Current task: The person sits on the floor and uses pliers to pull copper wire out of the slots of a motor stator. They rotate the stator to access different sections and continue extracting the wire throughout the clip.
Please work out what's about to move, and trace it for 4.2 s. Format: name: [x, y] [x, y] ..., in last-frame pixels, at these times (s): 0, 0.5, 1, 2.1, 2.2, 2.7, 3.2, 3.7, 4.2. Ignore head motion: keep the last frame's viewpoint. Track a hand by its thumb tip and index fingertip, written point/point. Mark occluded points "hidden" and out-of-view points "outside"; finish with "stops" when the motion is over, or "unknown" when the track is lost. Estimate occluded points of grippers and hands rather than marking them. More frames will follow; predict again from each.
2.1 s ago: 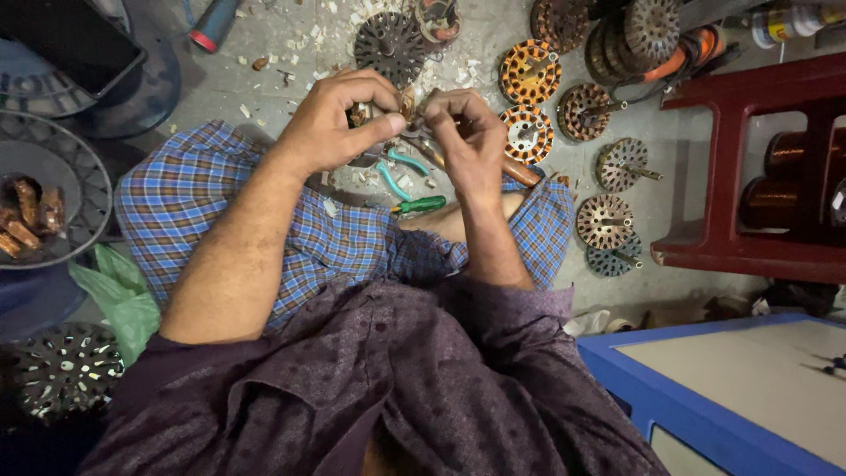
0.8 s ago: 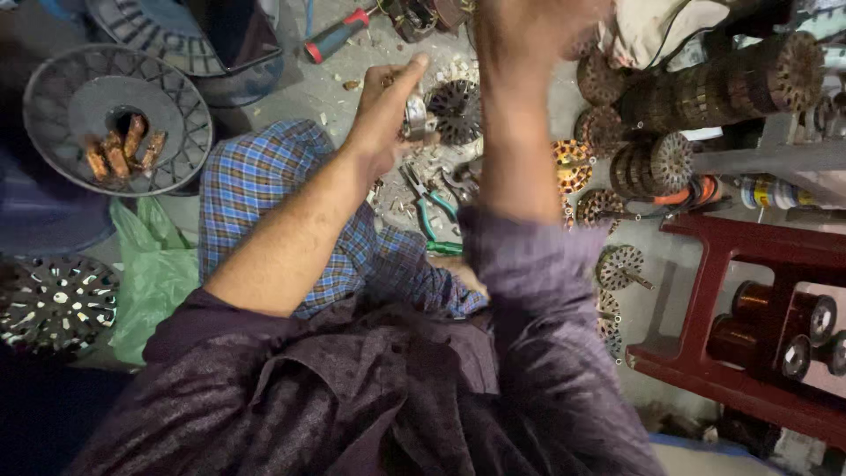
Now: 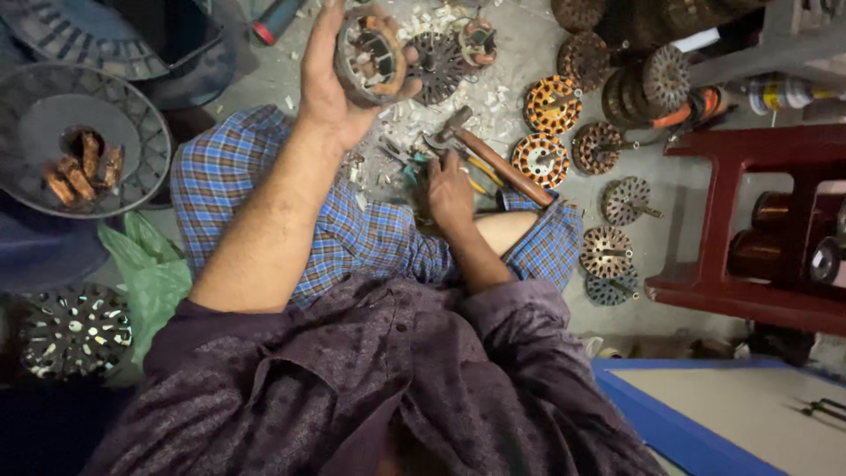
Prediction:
metal ring stator with copper windings: [373, 56] [366, 70] hidden [397, 91] [400, 94] [411, 110] [415, 123] [408, 102] [412, 106]
teal-handled needle-nose pliers: [408, 164] [408, 164] [408, 164] [445, 179] [441, 178] [439, 185] [430, 206] [423, 199] [425, 197]
left hand: [329, 8]/[378, 14] [327, 25]/[366, 34] unknown
right hand: [429, 177]/[435, 167] [423, 173]/[436, 170] [429, 228]/[440, 213] [449, 196]/[432, 198] [447, 195]/[429, 196] [441, 194]/[433, 214] [451, 219]/[418, 242] [445, 208]/[417, 235] [446, 201]/[418, 232]

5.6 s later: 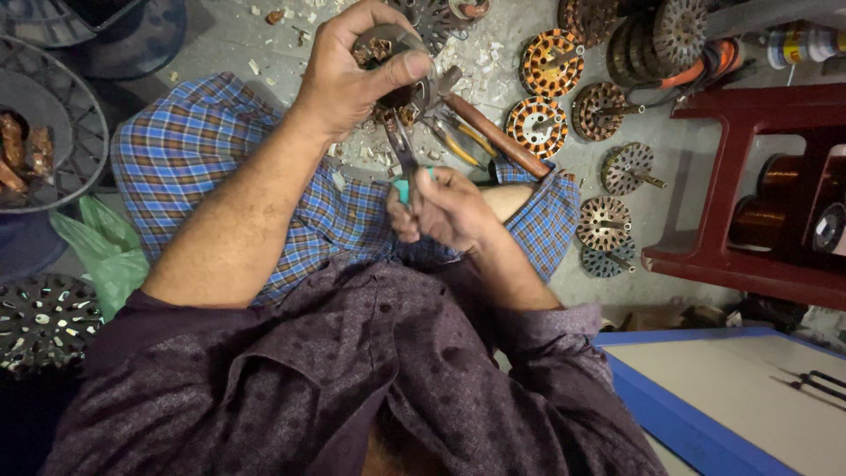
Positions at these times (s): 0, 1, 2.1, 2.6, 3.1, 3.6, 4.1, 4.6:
metal ring stator with copper windings: [394, 71] [380, 42] [399, 69] [395, 40] [394, 38] [390, 59] [394, 74] [391, 67]
teal-handled needle-nose pliers: [410, 171] [413, 149] [421, 177] [407, 157] [412, 145] [402, 154] [403, 178] [409, 182]
left hand: [424, 67]/[412, 42] [377, 5]/[371, 2] [406, 46]/[398, 19] [376, 4]/outside [386, 18]/[377, 2] [369, 4]/outside [373, 22]/[419, 19] [362, 15]/[413, 6]
right hand: [427, 173]/[408, 207] [407, 161]/[392, 173] [440, 191]/[406, 210] [417, 175]/[393, 190] [416, 156]/[394, 168] [410, 159]/[396, 190] [421, 196]/[404, 231] [435, 201]/[396, 226]

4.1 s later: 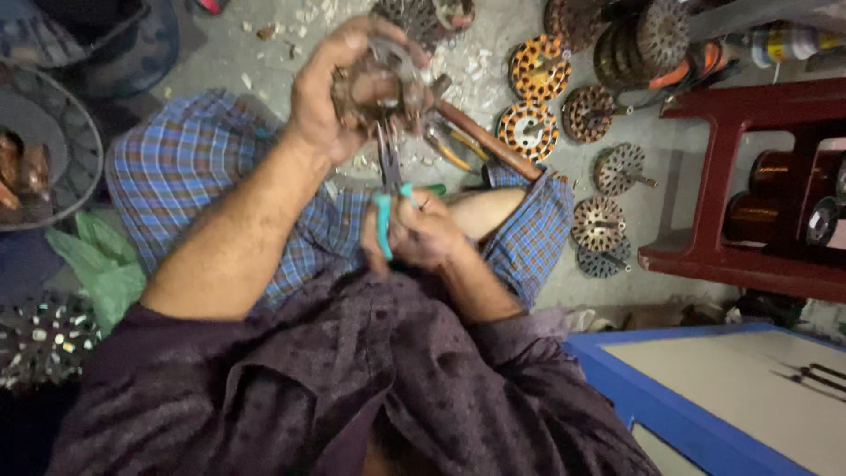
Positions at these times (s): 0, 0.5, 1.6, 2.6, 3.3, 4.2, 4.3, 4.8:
teal-handled needle-nose pliers: [393, 186] [397, 191] [400, 195] [418, 181] [401, 173] [405, 188] stops
left hand: [355, 37]/[400, 33] [343, 31]/[394, 20] [356, 43]/[400, 34] [379, 43]/[416, 39] [365, 28]/[381, 23] [361, 33]/[400, 31] [364, 36]/[403, 36] [364, 38]/[400, 41]
right hand: [410, 204]/[395, 239] [423, 209]/[386, 234] [394, 217]/[388, 234] [435, 202]/[410, 219] [411, 188]/[403, 219] [434, 209]/[389, 222] [434, 210]/[395, 229] [422, 214]/[396, 227]

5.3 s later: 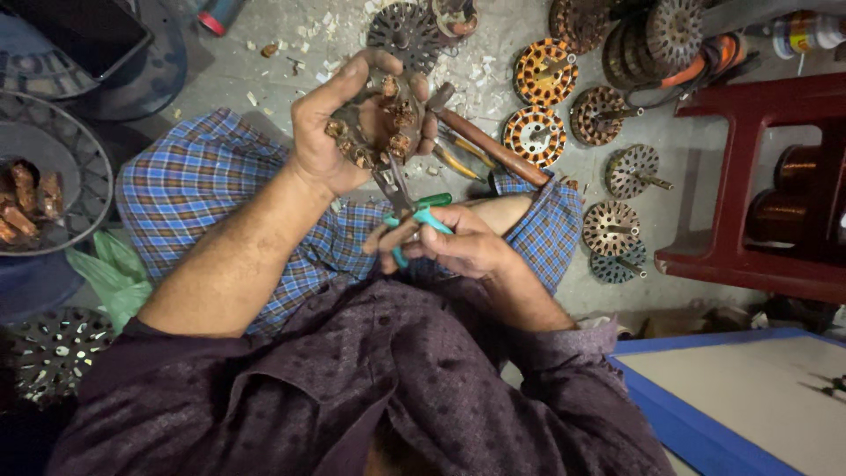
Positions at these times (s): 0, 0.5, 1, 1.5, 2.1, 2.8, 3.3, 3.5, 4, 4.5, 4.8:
metal ring stator with copper windings: [377, 119] [374, 113] [382, 125] [383, 133] [381, 130] [377, 89] [383, 94] [387, 108] [381, 107] [380, 115] [385, 121]
teal-handled needle-nose pliers: [406, 212] [412, 209] [409, 214] [409, 217] [435, 200] [413, 188] [411, 179] [404, 198] [410, 204] [408, 211] [408, 215]
left hand: [352, 62]/[392, 66] [350, 62]/[391, 62] [365, 79]/[398, 87] [370, 85]/[406, 95] [352, 65]/[419, 86] [327, 37]/[368, 36] [338, 52]/[374, 48] [348, 61]/[383, 65] [332, 45]/[382, 63] [332, 42]/[386, 69] [344, 47]/[397, 76]
right hand: [428, 229]/[387, 247] [409, 230]/[409, 241] [425, 231]/[394, 255] [419, 238]/[399, 249] [447, 229]/[428, 230] [430, 205]/[404, 225] [416, 193]/[405, 221] [419, 212]/[410, 244] [423, 242]/[390, 237] [437, 263]/[385, 243] [438, 250]/[398, 253]

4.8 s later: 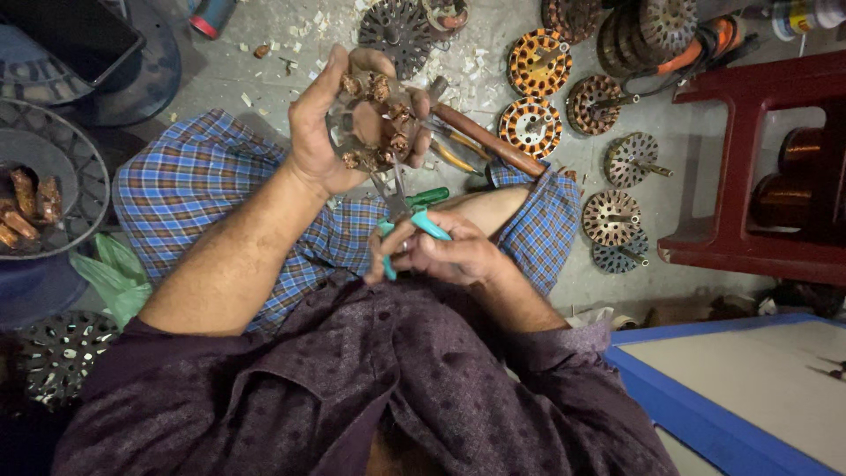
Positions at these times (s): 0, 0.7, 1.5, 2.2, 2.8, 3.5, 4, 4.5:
metal ring stator with copper windings: [374, 120] [367, 115] [375, 117] [378, 129] [376, 124] [378, 87] [378, 89] [367, 96]
teal-handled needle-nose pliers: [400, 213] [401, 211] [409, 213] [404, 218] [405, 212] [416, 166] [408, 192] [383, 183]
left hand: [330, 49]/[384, 75] [321, 49]/[375, 68] [334, 49]/[389, 73] [348, 64]/[397, 88] [352, 64]/[393, 80] [409, 123]/[384, 36] [401, 141]/[387, 36] [313, 40]/[375, 45]
right hand: [432, 247]/[393, 251] [430, 243]/[384, 249] [411, 238]/[394, 242] [432, 239]/[390, 260] [406, 236]/[403, 252] [401, 192]/[417, 173] [404, 216]/[411, 203] [397, 209]/[404, 192]

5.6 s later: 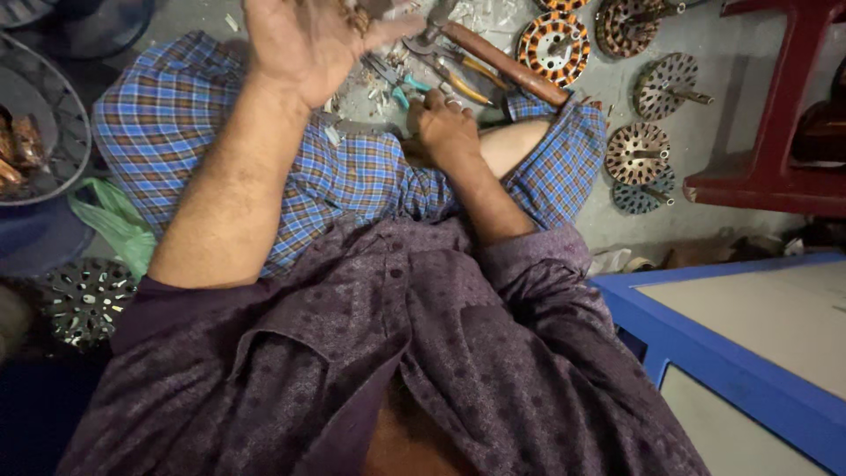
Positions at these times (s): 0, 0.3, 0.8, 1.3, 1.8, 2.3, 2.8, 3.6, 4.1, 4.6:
metal ring stator with copper windings: [346, 13] outside outside [356, 10] [363, 27] [366, 10] [362, 20] [363, 5] outside outside
screwdriver with green handle and yellow shaft: hidden [418, 90] [449, 93] [496, 112] [497, 114] [473, 110] [477, 108] [448, 107] [427, 88] [423, 95]
left hand: outside outside outside [389, 54]/outside [405, 74]/[381, 2] [416, 55]/outside [401, 62]/outside [410, 36]/outside [375, 9]/outside outside
right hand: [412, 138]/[416, 107] [417, 113]/[426, 98] [451, 128]/[461, 93] [501, 148]/[498, 123] [499, 141]/[487, 121] [471, 144]/[465, 119] [475, 134]/[462, 114] [436, 131]/[436, 106] [415, 114]/[412, 86] [406, 117]/[403, 81]

